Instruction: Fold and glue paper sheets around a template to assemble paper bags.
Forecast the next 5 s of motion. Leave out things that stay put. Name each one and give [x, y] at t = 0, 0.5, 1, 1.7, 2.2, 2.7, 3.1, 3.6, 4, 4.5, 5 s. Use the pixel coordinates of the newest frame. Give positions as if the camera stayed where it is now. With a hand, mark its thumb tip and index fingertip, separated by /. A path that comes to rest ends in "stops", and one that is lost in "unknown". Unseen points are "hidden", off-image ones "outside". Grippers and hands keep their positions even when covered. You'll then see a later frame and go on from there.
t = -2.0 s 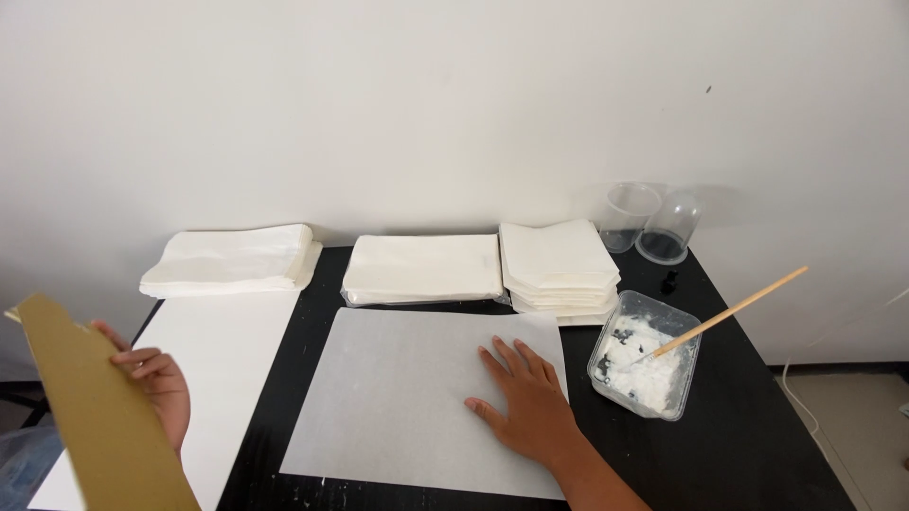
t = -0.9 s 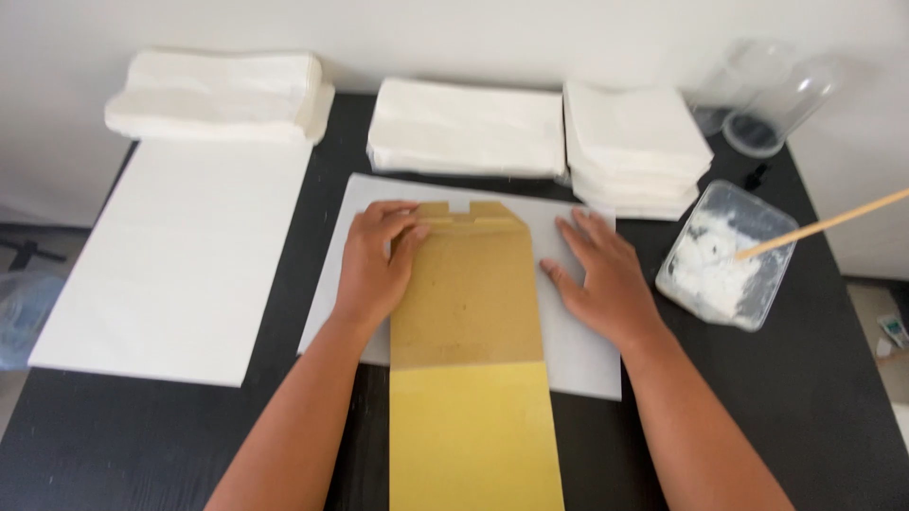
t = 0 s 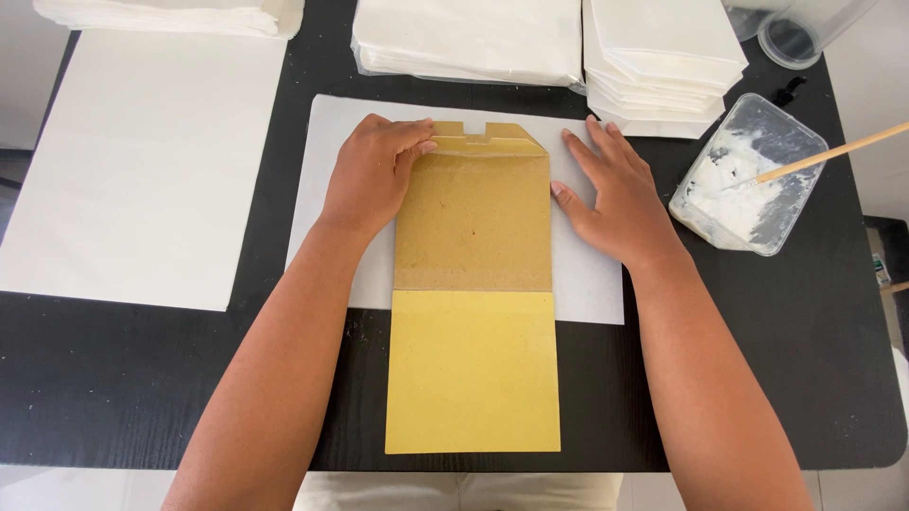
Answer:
yellow-brown cardboard template: [473, 284] [452, 304] [452, 312] [457, 313] stops
left hand: [425, 138]/[434, 139] [412, 148]/[424, 149] [412, 156]/[423, 160] [412, 165]/[418, 166] stops
right hand: [555, 185]/[564, 137] [541, 213]/[566, 156] [552, 195]/[573, 144] [547, 192]/[577, 145] [541, 200]/[574, 143] stops

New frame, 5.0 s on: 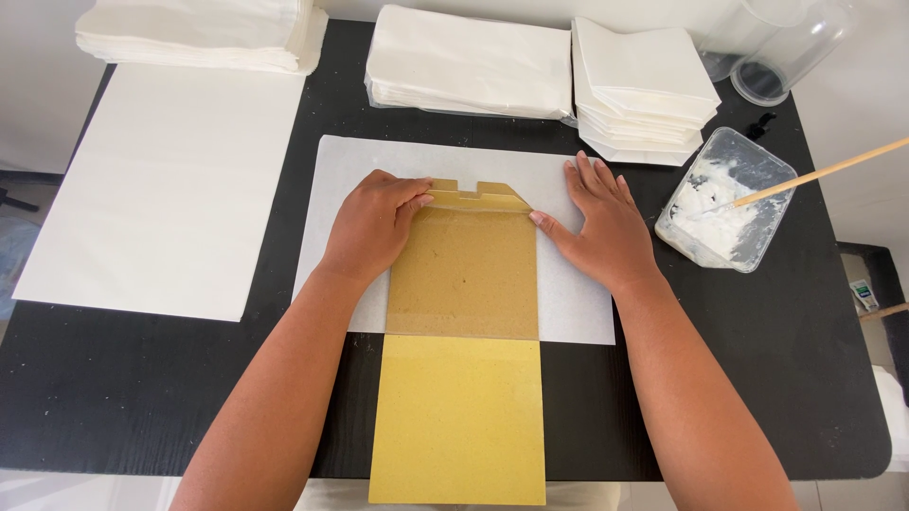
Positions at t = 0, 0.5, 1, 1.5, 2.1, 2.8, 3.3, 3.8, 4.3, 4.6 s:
yellow-brown cardboard template: [460, 329] [460, 331] [461, 333] [456, 330] [442, 336] [449, 330] [457, 333] [465, 337] stops
thin white paper sheet: [456, 237] [456, 237] [456, 238] [443, 237] [418, 239] stops
left hand: [422, 191]/[428, 190] [507, 276]/[494, 212] [500, 275]/[492, 210] [498, 271]/[487, 209] [463, 210]/[471, 179] [470, 239]/[475, 201] [460, 246]/[509, 200] [566, 227]/[546, 185] [549, 316]/[538, 267] [556, 266]/[541, 227]
right hand: [534, 214]/[565, 169] [540, 207]/[570, 169] [565, 203]/[585, 176] [567, 241]/[582, 196] [471, 241]/[491, 199] [519, 352]/[533, 303] [519, 350]/[523, 303] [519, 347]/[527, 308] stops

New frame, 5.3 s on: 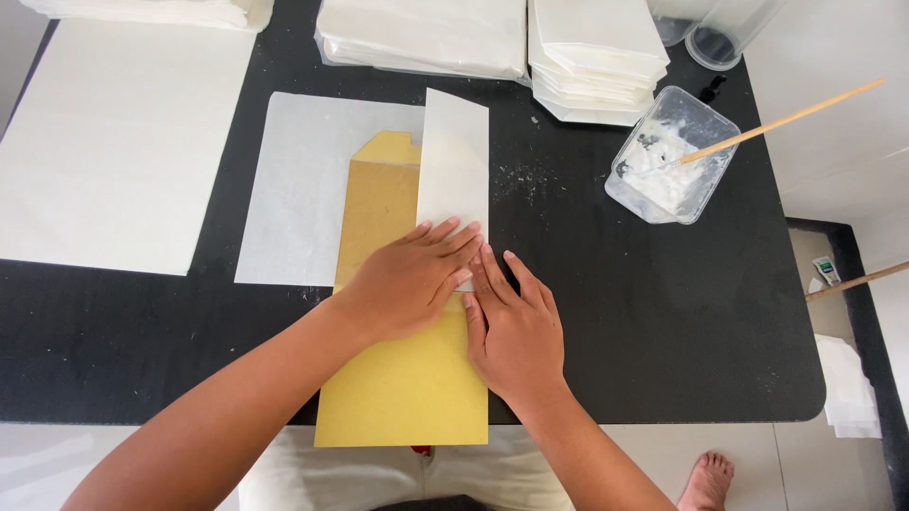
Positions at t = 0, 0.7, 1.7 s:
left hand: [464, 276]/[479, 241] [474, 253]/[490, 215] [435, 296]/[447, 253]

